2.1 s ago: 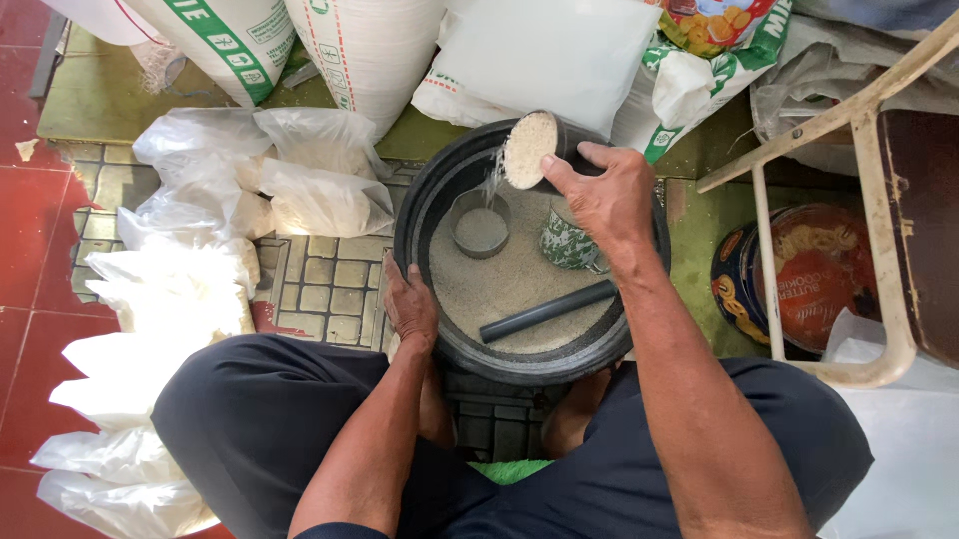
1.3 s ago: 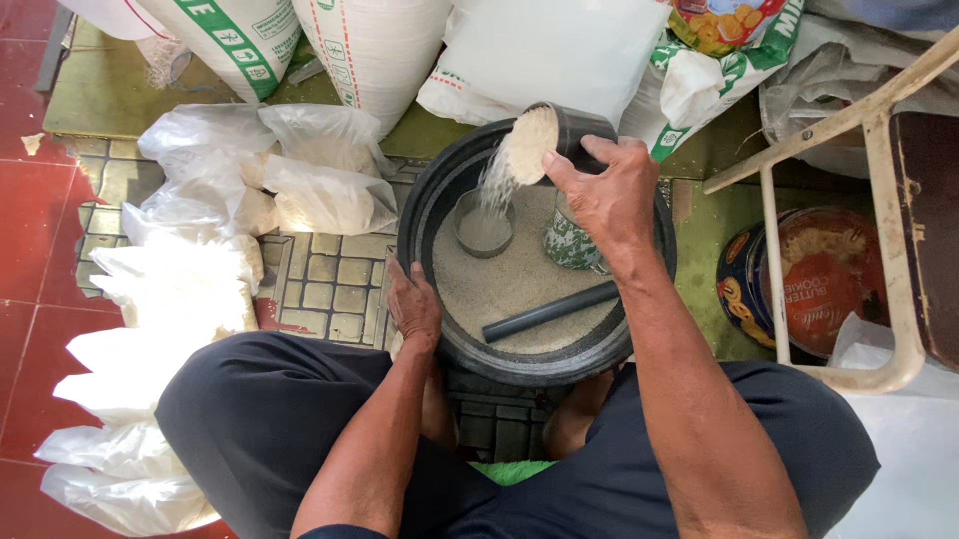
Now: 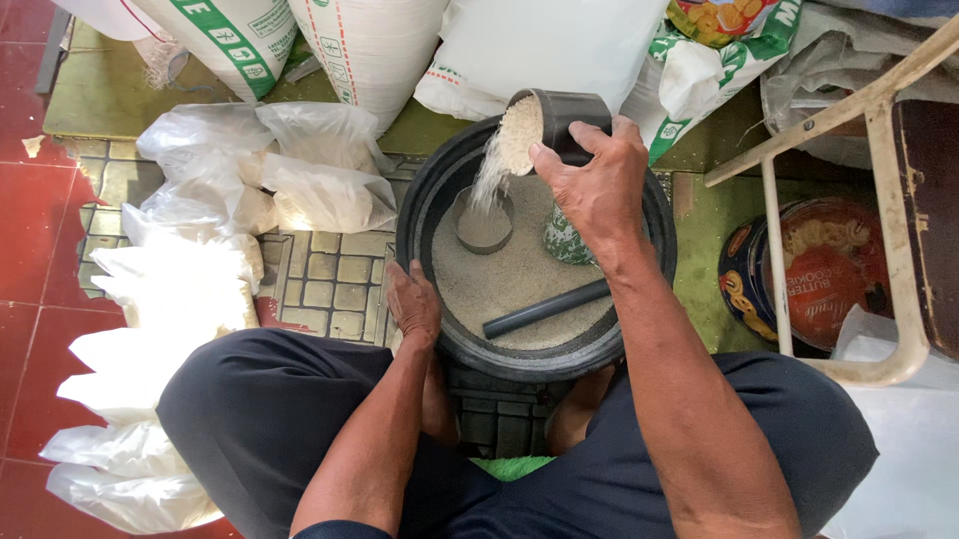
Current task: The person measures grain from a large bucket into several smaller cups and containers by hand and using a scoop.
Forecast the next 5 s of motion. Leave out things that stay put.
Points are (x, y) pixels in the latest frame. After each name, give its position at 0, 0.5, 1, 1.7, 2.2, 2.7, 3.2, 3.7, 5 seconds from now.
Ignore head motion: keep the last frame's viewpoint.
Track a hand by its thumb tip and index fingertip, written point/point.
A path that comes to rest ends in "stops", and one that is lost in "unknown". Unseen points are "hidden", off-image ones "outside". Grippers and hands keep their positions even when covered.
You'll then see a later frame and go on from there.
dark metal measuring cup: (557, 129) (568, 124) (565, 117) (569, 110) (562, 107) (558, 101) (567, 99) (559, 92) (570, 79)
right hand: (536, 146)/(571, 125) (544, 145)/(582, 125) (539, 143)/(577, 116) (540, 141)/(571, 125) (533, 141)/(565, 115) (527, 139)/(562, 105) (537, 138)/(569, 107) (529, 137)/(562, 103) (534, 130)/(570, 95)

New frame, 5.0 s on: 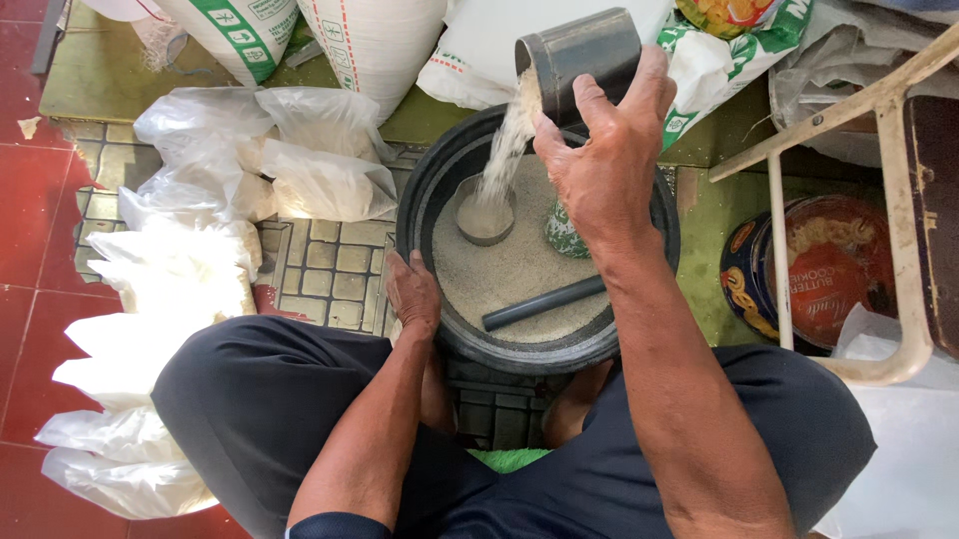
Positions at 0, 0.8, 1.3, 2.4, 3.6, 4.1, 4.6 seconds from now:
dark metal measuring cup: (578, 64) (569, 61) (575, 59) (559, 60) (559, 54) (565, 53) (541, 53)
right hand: (541, 116)/(578, 81) (534, 117)/(567, 82) (541, 119)/(575, 76) (527, 122)/(559, 85) (528, 117)/(559, 72) (534, 114)/(567, 77) (514, 126)/(548, 83)

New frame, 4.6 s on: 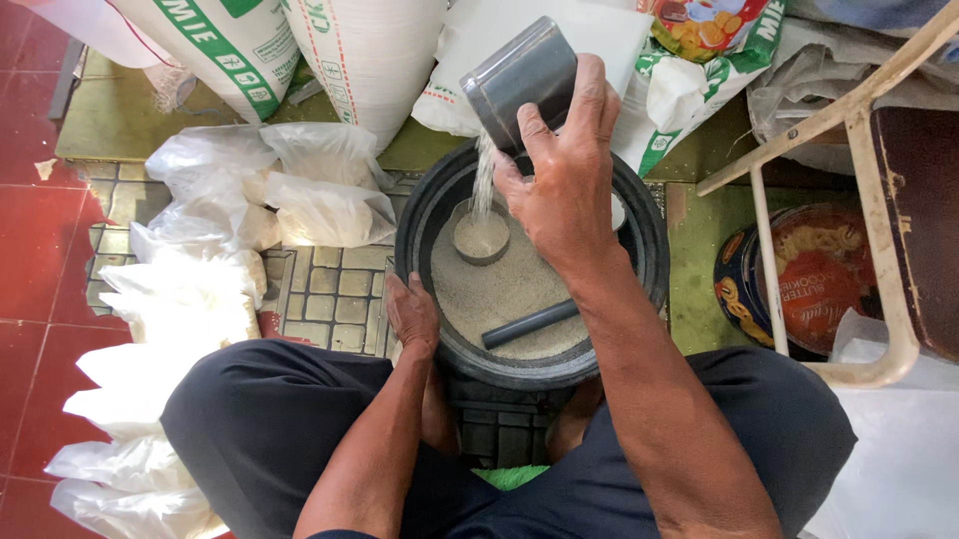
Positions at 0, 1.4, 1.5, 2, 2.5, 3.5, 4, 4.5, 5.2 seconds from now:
dark metal measuring cup: (520, 84) (527, 82) (530, 85) (489, 232) (475, 275) (439, 262) (444, 276) stops
green and white enamel mug: (616, 213) (616, 213) (616, 213) (616, 213) (588, 223) (575, 190) (552, 238) (531, 271) (578, 253)
left hand: (413, 275)/(395, 275) (413, 275)/(403, 285) (412, 275)/(403, 284) (451, 239)/(428, 226) (455, 285)/(456, 292) (451, 279)/(450, 290) (479, 301)/(478, 308) (504, 301)/(501, 303) (488, 306)/(483, 309)
right hand: (499, 150)/(527, 110) (522, 153)/(532, 110) (527, 157)/(533, 112) (508, 236)/(529, 219) (589, 258)/(597, 261) (562, 249)/(563, 249) (535, 287)/(535, 300) (530, 305)/(536, 308) (591, 258)/(605, 272)

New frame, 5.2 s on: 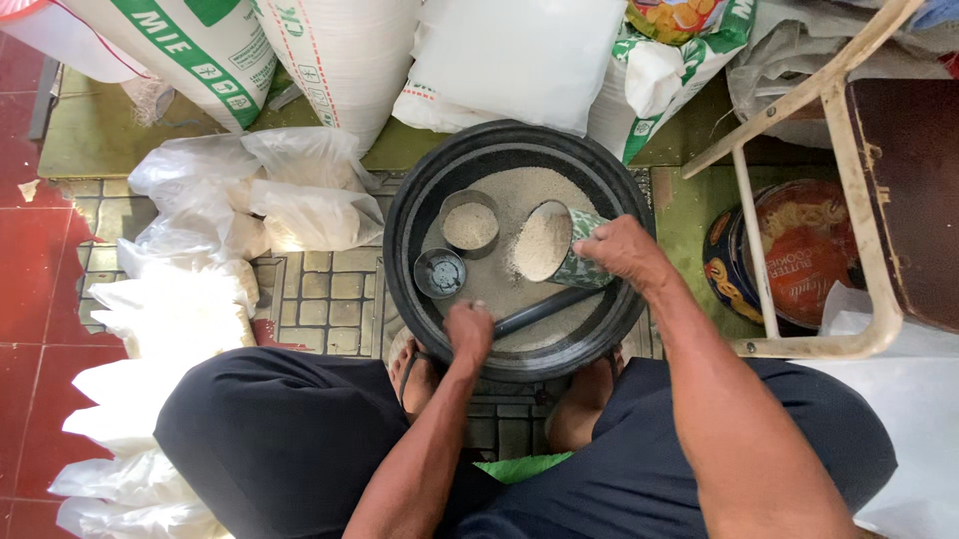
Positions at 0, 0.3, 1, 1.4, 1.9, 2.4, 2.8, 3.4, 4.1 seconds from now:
dark metal measuring cup: (439, 274) (440, 264) (498, 286) (510, 280) stops
green and white enamel mug: (562, 244) (572, 236) (621, 205) (618, 199) (625, 197) (633, 201) (601, 207) (580, 213) (597, 208)
left hand: (481, 302)/(477, 305) (447, 278)/(444, 290) (489, 301)/(492, 310) (506, 287)/(505, 297) (500, 292)/(493, 299) (497, 302)/(489, 315) (502, 328)/(497, 334) (510, 332)/(507, 328) (509, 330)/(507, 333)
right hand: (580, 248)/(594, 261) (594, 244)/(607, 250) (629, 224)/(643, 237) (617, 217)/(630, 232) (606, 209)/(634, 227) (606, 210)/(637, 231) (602, 209)/(630, 231) (598, 216)/(629, 239) (602, 215)/(639, 239)

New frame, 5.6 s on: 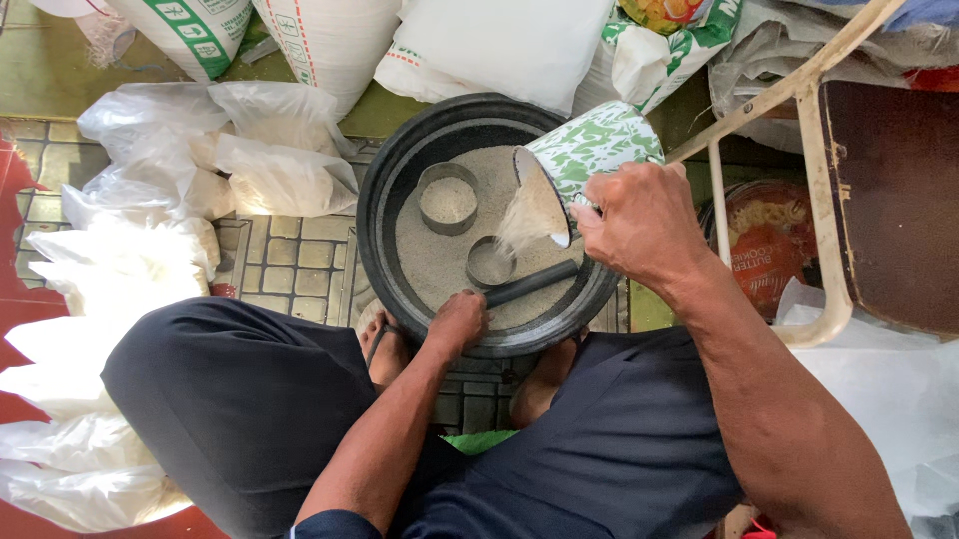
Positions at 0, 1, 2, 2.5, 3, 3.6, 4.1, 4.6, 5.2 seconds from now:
green and white enamel mug: (586, 165) (575, 163) (570, 163) (556, 167) (574, 156) (574, 156) (579, 168) (545, 171) (522, 173)
left hand: (486, 318)/(479, 317) (487, 312)/(481, 317) (484, 314)/(479, 317) (484, 315)/(479, 317) (485, 315)/(478, 318) (484, 314)/(479, 318) (481, 310)/(473, 305) (475, 311)/(473, 298) (459, 312)/(457, 298)
right hand: (575, 210)/(608, 214) (567, 208)/(589, 218) (560, 216)/(584, 221) (554, 228)/(574, 235) (563, 215)/(584, 221) (564, 217)/(584, 220) (572, 198)/(595, 206) (557, 186)/(559, 194) (542, 205)/(544, 208)

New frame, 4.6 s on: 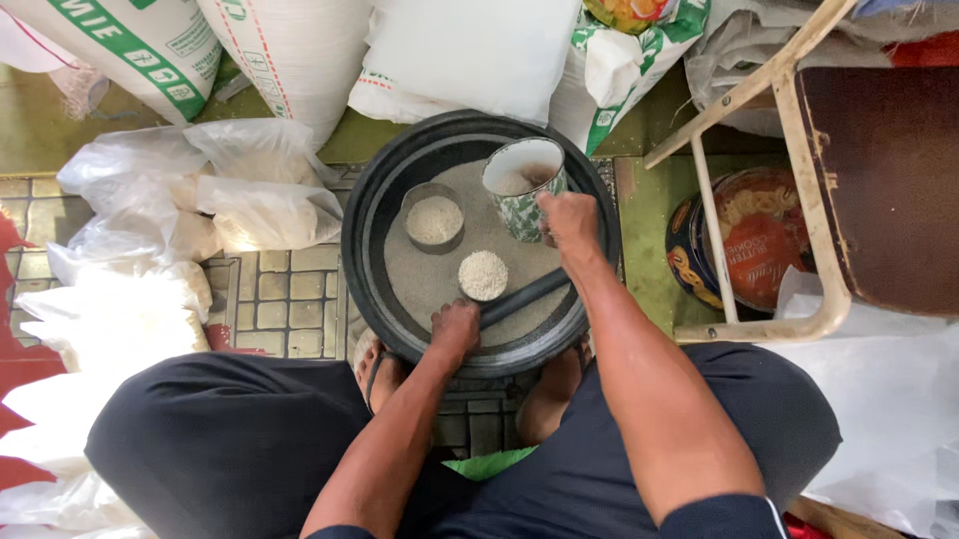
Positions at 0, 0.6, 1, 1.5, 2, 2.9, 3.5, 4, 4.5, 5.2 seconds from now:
dark metal measuring cup: (482, 275) (482, 275) (482, 275) (482, 275) (482, 275) (482, 275) (477, 273) (469, 268) (463, 267) (479, 251)
green and white enamel mug: (526, 187) (505, 189) stops
dark gray pipe: (520, 299) (509, 304) (490, 290) (492, 293) (478, 245) (512, 295) (525, 284) stops
left hand: (473, 329)/(470, 316) (456, 332)/(454, 318) (451, 315)/(441, 284) (452, 315)/(446, 297) (429, 266)/(423, 254) (482, 342)/(480, 331) (453, 326)/(451, 332) (434, 280)/(427, 286) (436, 250)/(451, 245) (441, 241)/(459, 245)
right hand: (541, 199)/(545, 206) (529, 216)/(532, 220) (520, 277)/(531, 269) (531, 294)/(530, 279) (523, 253)/(526, 256) (546, 272)/(551, 270) (458, 303)/(491, 256) (465, 293)/(478, 240) (437, 299)/(483, 240) (492, 239)/(488, 238)

